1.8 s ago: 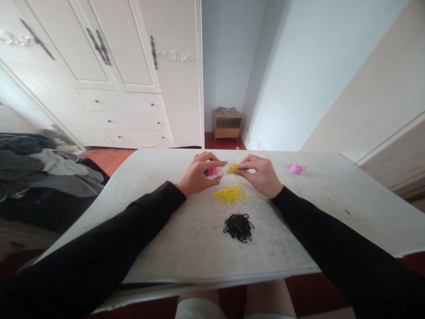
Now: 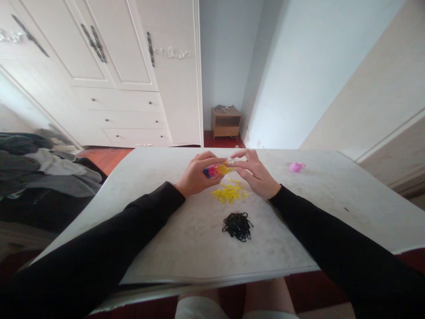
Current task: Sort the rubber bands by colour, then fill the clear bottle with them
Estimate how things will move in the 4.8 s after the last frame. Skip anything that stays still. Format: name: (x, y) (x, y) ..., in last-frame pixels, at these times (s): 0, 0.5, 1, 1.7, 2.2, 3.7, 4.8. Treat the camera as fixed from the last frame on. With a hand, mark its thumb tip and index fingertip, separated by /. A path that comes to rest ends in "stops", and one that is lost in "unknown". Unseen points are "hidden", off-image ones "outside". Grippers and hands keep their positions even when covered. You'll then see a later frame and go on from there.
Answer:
clear bottle: (218, 170) (221, 172) (220, 172) (220, 165) (215, 159) (217, 166) (218, 169)
bunch of yellow rubber bands: (223, 169) (223, 172) (223, 172) (221, 165) (215, 158) (217, 167) hidden
bunch of yellow rubber bands: (230, 192) (230, 192) (230, 192) (230, 192) (230, 192) (238, 163) (228, 168)
left hand: (222, 174)/(228, 162) (224, 177)/(230, 165) (225, 177)/(230, 165) (223, 171)/(223, 158) (217, 163)/(214, 151) (217, 171)/(223, 160) (220, 174)/(226, 163)
right hand: (236, 168)/(224, 169) (232, 173)/(226, 179) (237, 167)/(229, 176) (242, 162)/(239, 165) (234, 203)/(227, 178) (234, 167)/(243, 161) (231, 168)/(230, 170)

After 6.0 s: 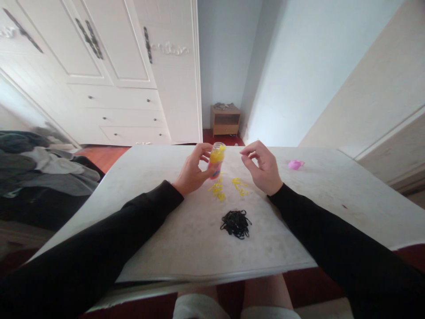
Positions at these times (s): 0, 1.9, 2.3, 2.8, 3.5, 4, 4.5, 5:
clear bottle: (216, 160) (218, 169) (217, 171) (216, 168) (215, 167) (216, 171) (216, 169) (210, 157)
bunch of yellow rubber bands: (218, 153) (219, 167) (216, 170) (216, 168) (216, 168) (215, 171) (214, 169) (207, 160)
left hand: (218, 165)/(216, 150) (221, 173)/(221, 152) (220, 176)/(224, 161) (221, 174)/(221, 157) (219, 171)/(219, 156) (221, 174)/(222, 159) (221, 172)/(220, 156) (214, 162)/(208, 148)
right hand: (243, 156)/(241, 157) (233, 183)/(235, 163) (226, 198)/(217, 169) (233, 184)/(221, 158) (231, 181)/(223, 157) (225, 191)/(216, 161) (228, 182)/(220, 161) (234, 179)/(226, 172)

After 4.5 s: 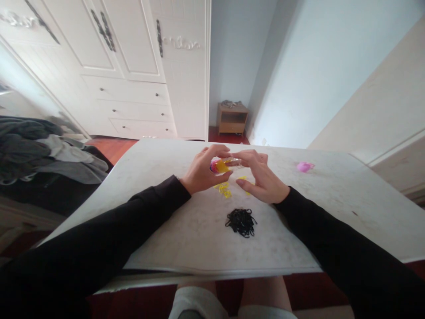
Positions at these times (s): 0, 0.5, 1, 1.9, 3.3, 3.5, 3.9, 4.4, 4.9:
clear bottle: (224, 166) (219, 154) (221, 156) (220, 156) (225, 165) (225, 165) (219, 151) stops
bunch of yellow rubber bands: (222, 166) (216, 157) (218, 158) (217, 158) (223, 166) (223, 165) (219, 151) stops
left hand: (228, 170)/(229, 154) (222, 159)/(217, 144) (224, 161)/(218, 145) (223, 161)/(220, 147) (227, 171)/(230, 157) (228, 171)/(229, 156) (223, 155)/(214, 138) (222, 155)/(214, 138) (221, 152)/(211, 136)
right hand: (236, 180)/(229, 158) (240, 177)/(233, 170) (233, 183)/(226, 174) (233, 177)/(232, 179) (241, 163)/(243, 167) (242, 162)/(244, 164) (236, 170)/(237, 173) (213, 194)/(211, 188) (218, 184)/(219, 188)

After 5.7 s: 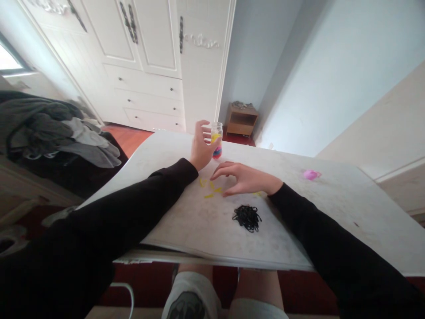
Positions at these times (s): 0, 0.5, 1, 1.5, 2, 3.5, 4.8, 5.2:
clear bottle: (216, 140) (214, 139) (216, 141) (216, 140) (217, 141) (236, 160) (238, 164) (239, 167)
bunch of yellow rubber bands: (216, 137) (213, 136) (215, 137) (214, 138) (215, 138) (232, 161) (236, 164) (236, 168)
left hand: (219, 139)/(209, 125) (218, 137)/(206, 124) (218, 139)/(209, 126) (218, 139)/(209, 126) (220, 140)/(211, 126) (233, 164)/(241, 148) (239, 169)/(245, 149) (241, 172)/(248, 155)
right hand: (221, 195)/(210, 183) (208, 191)/(207, 194) (251, 181)/(249, 184) (237, 187)/(239, 186) (251, 170)/(254, 172) (254, 169)/(256, 170) (257, 161)/(254, 163) (247, 172)/(238, 170)

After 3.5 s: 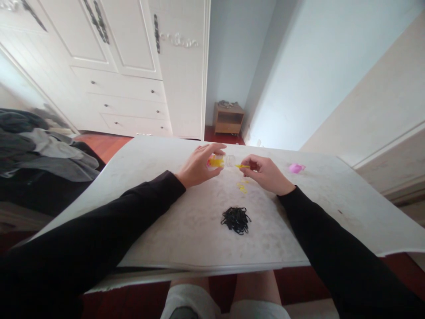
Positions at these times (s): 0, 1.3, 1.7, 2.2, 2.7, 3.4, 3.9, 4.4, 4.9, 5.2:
clear bottle: (221, 161) (223, 165) (225, 169) (224, 166) (225, 171) (221, 158) (221, 162) (222, 165) (226, 169) (226, 167)
bunch of yellow rubber bands: (216, 162) (221, 166) (221, 170) (223, 166) (223, 171) (219, 160) (220, 162) (221, 166) stops
left hand: (219, 166)/(225, 148) (225, 171)/(228, 149) (227, 173)/(232, 155) (227, 172)/(230, 151) (231, 174)/(235, 162) (225, 163)/(220, 144) (226, 165)/(222, 146) (225, 169)/(227, 152) (228, 173)/(231, 155) (229, 173)/(230, 152)
right hand: (240, 169)/(242, 170) (241, 161)/(239, 163) (233, 173)/(223, 171) (242, 163)/(233, 166) (231, 173)/(228, 178) (242, 177)/(247, 175) (245, 183)/(244, 186) (251, 156)/(256, 155) (241, 163)/(244, 166) (246, 162)/(240, 167)

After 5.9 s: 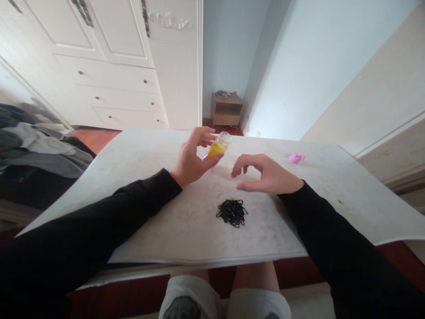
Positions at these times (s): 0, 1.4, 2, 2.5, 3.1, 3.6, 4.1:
clear bottle: (218, 147) (216, 155) (218, 159) stops
bunch of yellow rubber bands: (216, 150) (211, 155) (214, 159) (214, 161) stops
bunch of black rubber bands: hidden (238, 167) (238, 158) (236, 160) (236, 158) (233, 158) (231, 158)
left hand: (222, 155)/(215, 134) (216, 160)/(220, 144) (218, 164)/(224, 146) (219, 165)/(225, 148) stops
right hand: (237, 186)/(236, 179) (240, 168)/(241, 166) (234, 162)/(236, 158) (235, 160)/(236, 161) (235, 160)/(237, 163) (236, 160)/(243, 158) (239, 161)/(241, 155)

